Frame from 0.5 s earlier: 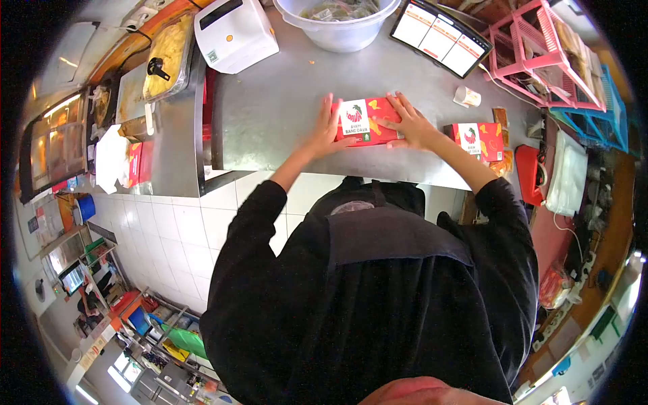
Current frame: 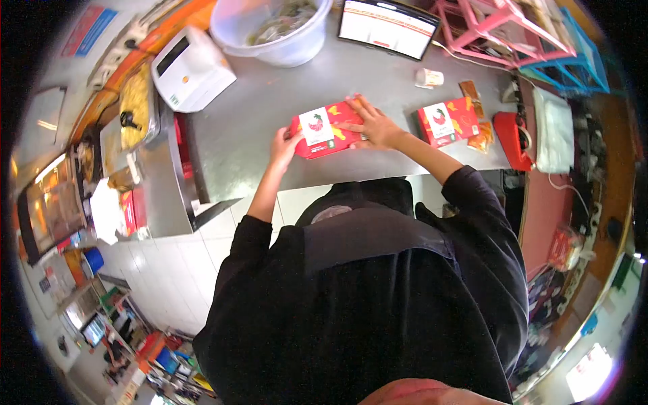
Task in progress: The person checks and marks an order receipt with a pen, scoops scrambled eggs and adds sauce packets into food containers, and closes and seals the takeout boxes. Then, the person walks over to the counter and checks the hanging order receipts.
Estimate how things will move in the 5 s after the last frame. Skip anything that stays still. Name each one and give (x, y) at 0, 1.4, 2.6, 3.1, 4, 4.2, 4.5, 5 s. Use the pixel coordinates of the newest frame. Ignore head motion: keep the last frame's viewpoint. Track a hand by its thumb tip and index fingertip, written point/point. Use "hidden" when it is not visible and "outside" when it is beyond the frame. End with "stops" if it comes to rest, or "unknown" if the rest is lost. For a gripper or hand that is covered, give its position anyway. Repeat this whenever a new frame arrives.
red takeout box: (328, 129) (341, 127) (338, 127) (335, 124) (337, 119) (339, 116) (343, 104) (343, 104)
strip of clear tape: hidden hidden (502, 174) (355, 137) (347, 142) hidden hidden hidden
left hand: (302, 132)/(293, 126) (325, 156)/(333, 107) (330, 154)/(310, 115) (335, 153)/(337, 134) (333, 147)/(342, 130) (345, 142)/(344, 127) (433, 161)/(439, 146) (495, 287)/(505, 286)
right hand: (351, 147)/(337, 124) (518, 137)/(526, 131) (507, 178)/(506, 176) (361, 138)/(364, 135) (348, 146)/(357, 150) (369, 147)/(374, 149) (424, 246)/(426, 243) (446, 325)/(445, 324)

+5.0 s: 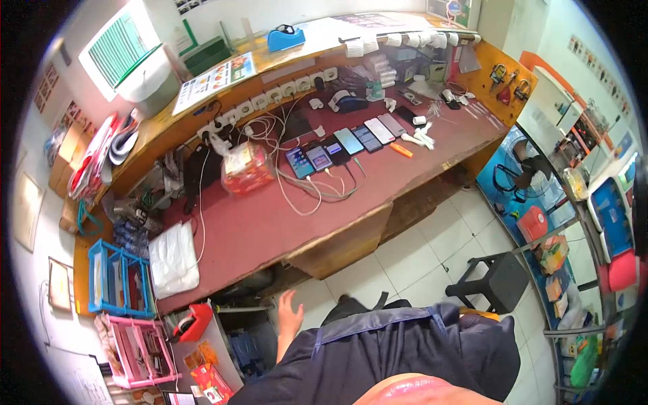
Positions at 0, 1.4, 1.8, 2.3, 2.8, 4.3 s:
white paper order receipt: (394, 39) (394, 39) (394, 39) (394, 39) (394, 39) (394, 53)
left hand: (301, 306)/(295, 293) (376, 36)/(374, 27) (375, 36)/(375, 32) (379, 38)/(380, 32) (372, 34)/(375, 29) (382, 55)/(383, 57)
right hand: (390, 312)/(392, 310) (451, 143)/(453, 144) (449, 143)/(452, 145) (456, 150)/(459, 152) (472, 158)/(476, 160) (400, 48)/(397, 50)

